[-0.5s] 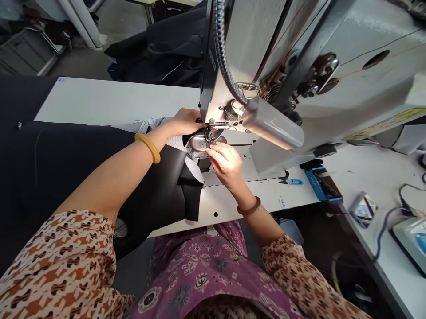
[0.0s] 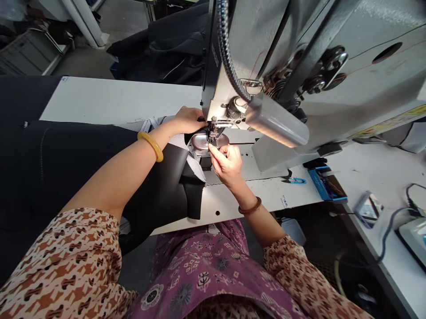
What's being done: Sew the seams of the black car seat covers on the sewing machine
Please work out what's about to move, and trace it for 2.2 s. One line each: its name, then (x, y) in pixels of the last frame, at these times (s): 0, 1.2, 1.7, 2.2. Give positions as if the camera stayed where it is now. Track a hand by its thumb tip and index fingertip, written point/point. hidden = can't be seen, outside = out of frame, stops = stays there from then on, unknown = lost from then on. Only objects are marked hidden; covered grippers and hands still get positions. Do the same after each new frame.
black car seat cover: (136, 184) (145, 189) (155, 165) (158, 171)
blue thread snips: (294, 180) (285, 178) (241, 183) (237, 209)
left hand: (206, 124)/(206, 119) (196, 124)/(197, 119) (185, 123)/(179, 129) (192, 126)/(190, 127)
right hand: (214, 154)/(207, 147) (289, 184)/(283, 183) (226, 178)/(229, 184) (202, 168)/(199, 184)

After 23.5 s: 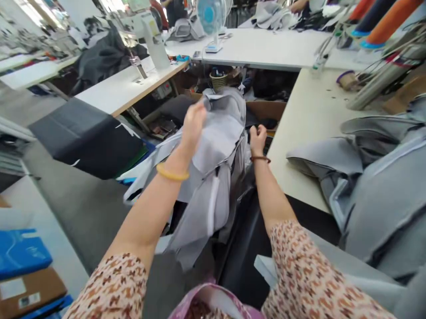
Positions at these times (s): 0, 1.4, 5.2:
bunch of gray and black fabric panels: (206, 164) (188, 199) hidden
left hand: (197, 116)/(202, 112) outside unknown
right hand: (246, 132)/(252, 129) (171, 288)/(175, 281) unknown

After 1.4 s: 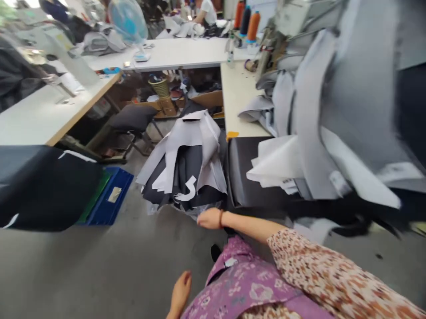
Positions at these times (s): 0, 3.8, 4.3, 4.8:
gray seat cover with white strips: hidden outside (398, 132) (376, 140)
right hand: (203, 221)/(204, 218) outside outside outside

